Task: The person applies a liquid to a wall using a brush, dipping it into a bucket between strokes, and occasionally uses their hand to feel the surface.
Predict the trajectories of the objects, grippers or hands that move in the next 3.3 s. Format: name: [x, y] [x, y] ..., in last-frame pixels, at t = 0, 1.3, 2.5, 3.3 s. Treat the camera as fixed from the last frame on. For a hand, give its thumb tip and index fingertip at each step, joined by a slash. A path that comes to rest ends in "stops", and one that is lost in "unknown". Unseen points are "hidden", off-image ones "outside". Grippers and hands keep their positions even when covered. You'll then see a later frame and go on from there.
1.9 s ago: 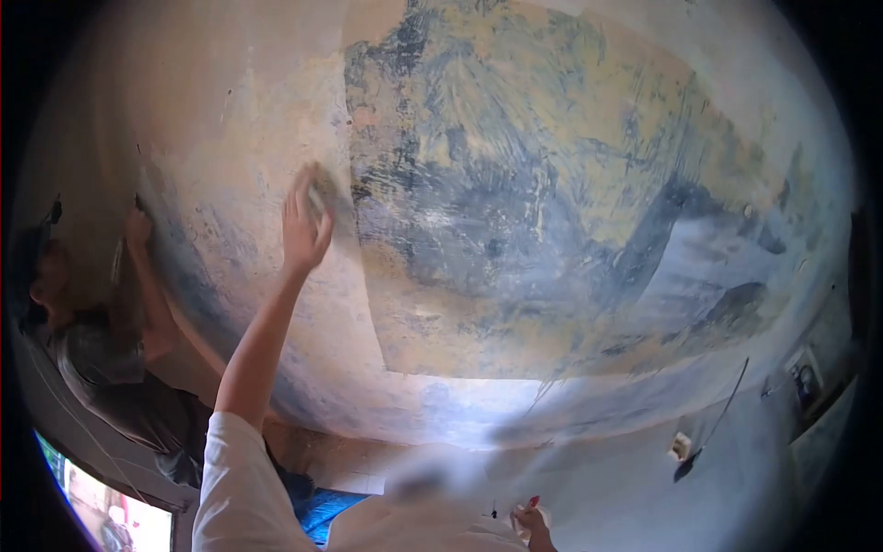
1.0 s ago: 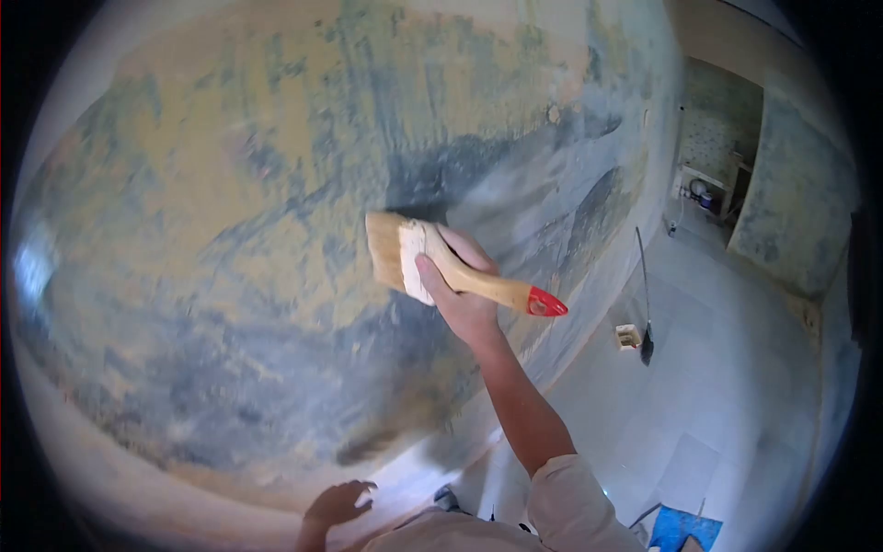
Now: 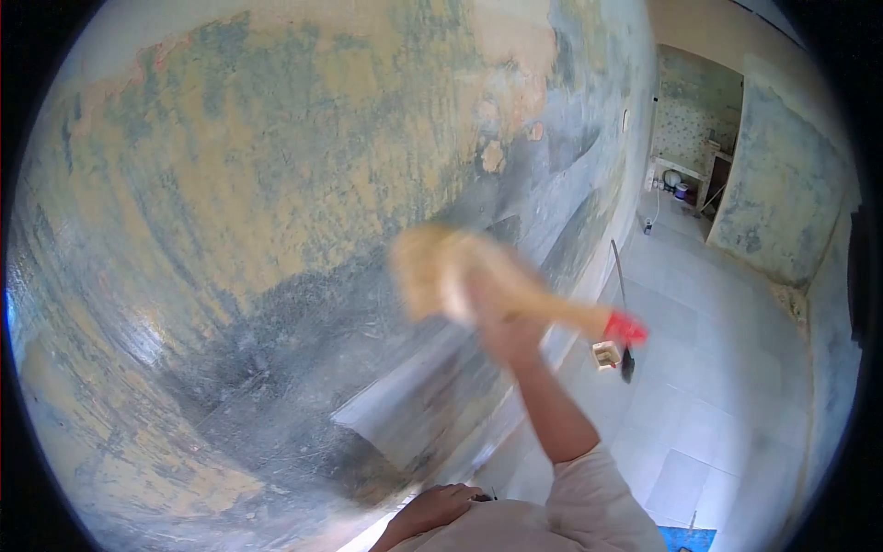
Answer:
wide paintbrush with red-tipped wooden handle: [497, 290] [610, 188] [603, 143] [631, 112]
left hand: [468, 508]/[477, 496] [457, 548]/[463, 535] [614, 395]/[613, 384] [635, 393]/[628, 385]
right hand: [462, 283]/[462, 259] [598, 176]/[600, 183] [584, 124]/[577, 124] [624, 105]/[621, 100]

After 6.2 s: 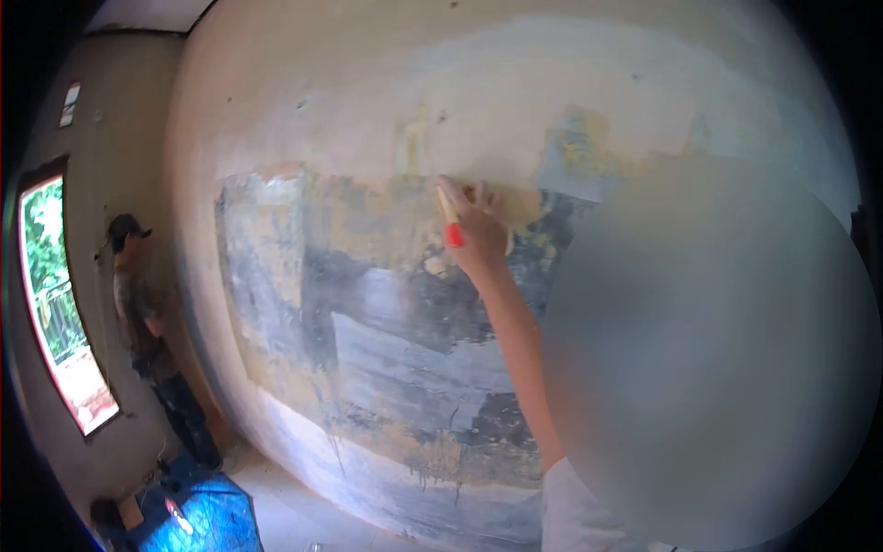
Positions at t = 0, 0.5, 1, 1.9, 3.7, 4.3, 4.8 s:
wide paintbrush with red-tipped wooden handle: hidden hidden outside [734, 498] hidden [786, 305] [628, 313]

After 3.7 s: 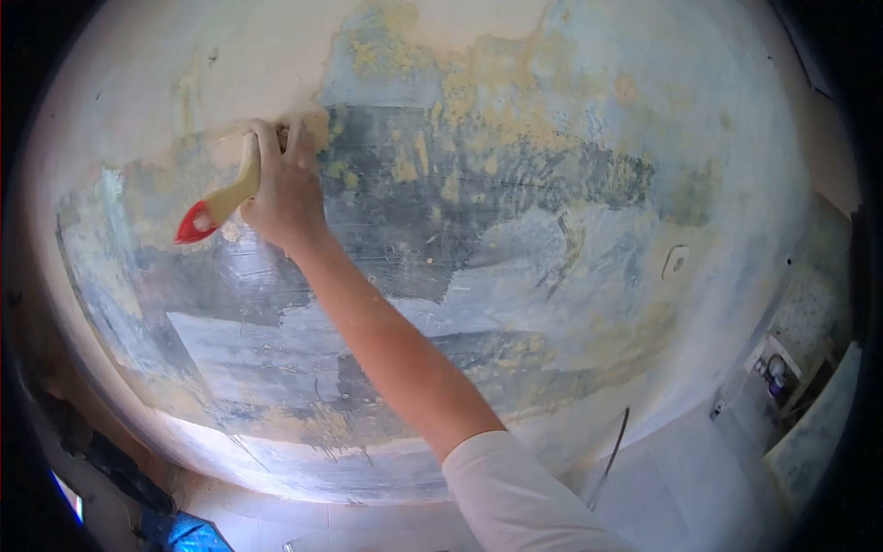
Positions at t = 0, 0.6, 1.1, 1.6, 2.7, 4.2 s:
wide paintbrush with red-tipped wooden handle: hidden [685, 212] [470, 239] [585, 244] [540, 294] [376, 474]

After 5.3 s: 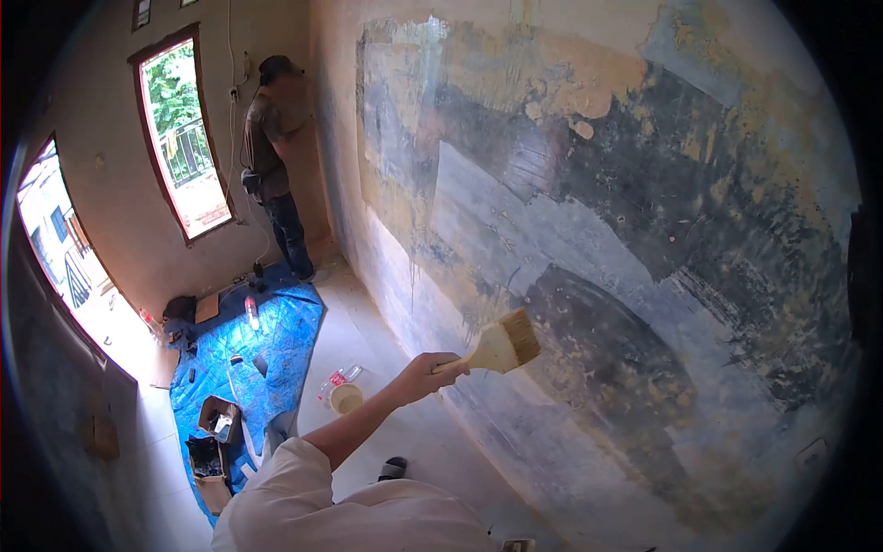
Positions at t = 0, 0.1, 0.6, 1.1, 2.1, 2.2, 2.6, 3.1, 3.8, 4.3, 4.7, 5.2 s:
wide paintbrush with red-tipped wooden handle: [484, 351] [486, 352] [470, 263] [459, 185] [513, 255] [502, 244] [412, 171] [459, 189] [495, 195] [583, 293] [501, 203] [460, 166]
left hand: [464, 368]/[466, 375] [464, 366]/[464, 373] [446, 273]/[446, 281] [439, 188]/[434, 190] [485, 254]/[478, 251] [476, 248]/[471, 245] [403, 179]/[390, 186] [435, 193]/[430, 193] [471, 218]/[461, 223] [549, 294]/[549, 288] [480, 228]/[470, 229] [450, 194]/[447, 190]
right hand: [498, 528]/[501, 523] [498, 525]/[501, 519] [488, 509]/[491, 505] [447, 498]/[452, 494] [471, 492]/[475, 490] [483, 485]/[488, 483] [476, 505]/[478, 503] [475, 494]/[479, 491] [505, 495]/[509, 492] [546, 512]/[549, 508] [522, 512]/[524, 510] [517, 506]/[518, 503]

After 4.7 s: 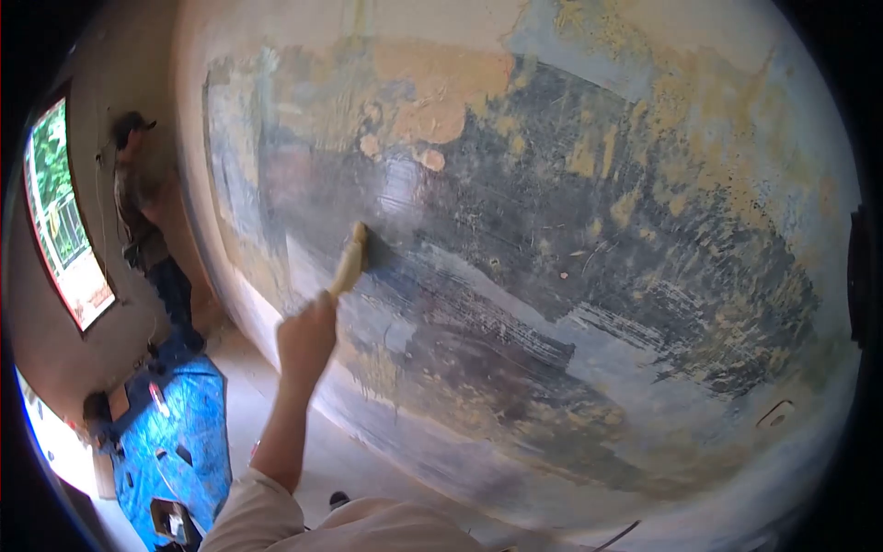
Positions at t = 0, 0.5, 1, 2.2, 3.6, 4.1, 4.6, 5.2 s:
wide paintbrush with red-tipped wooden handle: [348, 268] [291, 236] [497, 342] [396, 325] [471, 512] [515, 422] [536, 389] [525, 368]
left hand: [329, 303]/[320, 306] [286, 273]/[283, 267] [438, 377]/[441, 359] [368, 348]/[366, 339] [480, 533]/[495, 547] outside [392, 492]/[405, 492] [413, 510]/[417, 512]
right hand: [486, 540]/[487, 536] [478, 537]/[478, 532] outside [486, 538]/[486, 534] [456, 502]/[470, 480] [520, 400]/[500, 397] [516, 373]/[530, 382] [485, 350]/[503, 356]

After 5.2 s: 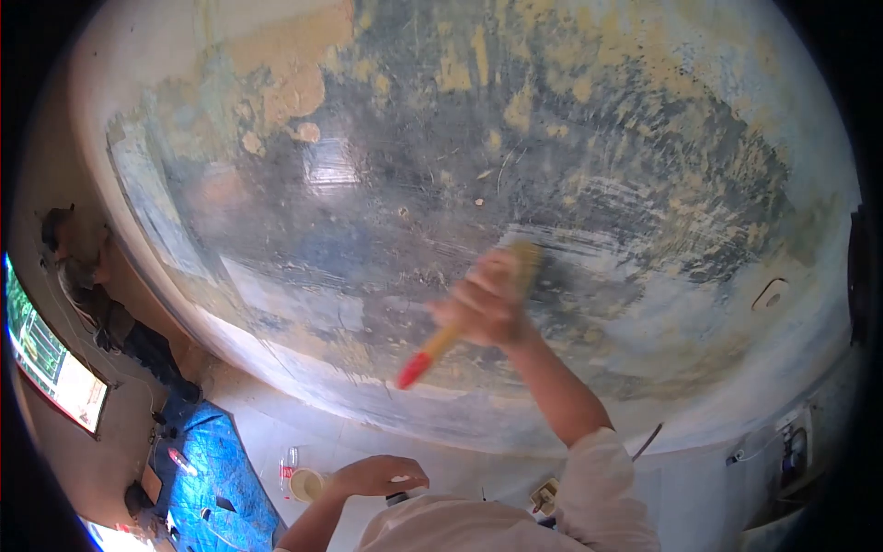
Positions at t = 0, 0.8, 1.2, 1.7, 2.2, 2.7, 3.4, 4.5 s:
wide paintbrush with red-tipped wooden handle: [472, 312] [536, 300] [394, 285] [536, 310] [529, 313] [531, 312] [557, 297] [735, 320]
left hand: [420, 484]/[427, 484] [436, 482]/[444, 482] [425, 482]/[437, 480] [473, 495]/[487, 493] [501, 532]/[515, 533] [505, 531]/[514, 532] [514, 536]/[517, 541] [745, 389]/[736, 376]
right hand: [424, 306]/[444, 306] [499, 282]/[526, 304] [354, 287]/[390, 296] [510, 290]/[529, 310] [527, 297]/[526, 307] [529, 292]/[528, 302] [524, 273]/[548, 293] [713, 316]/[718, 318]

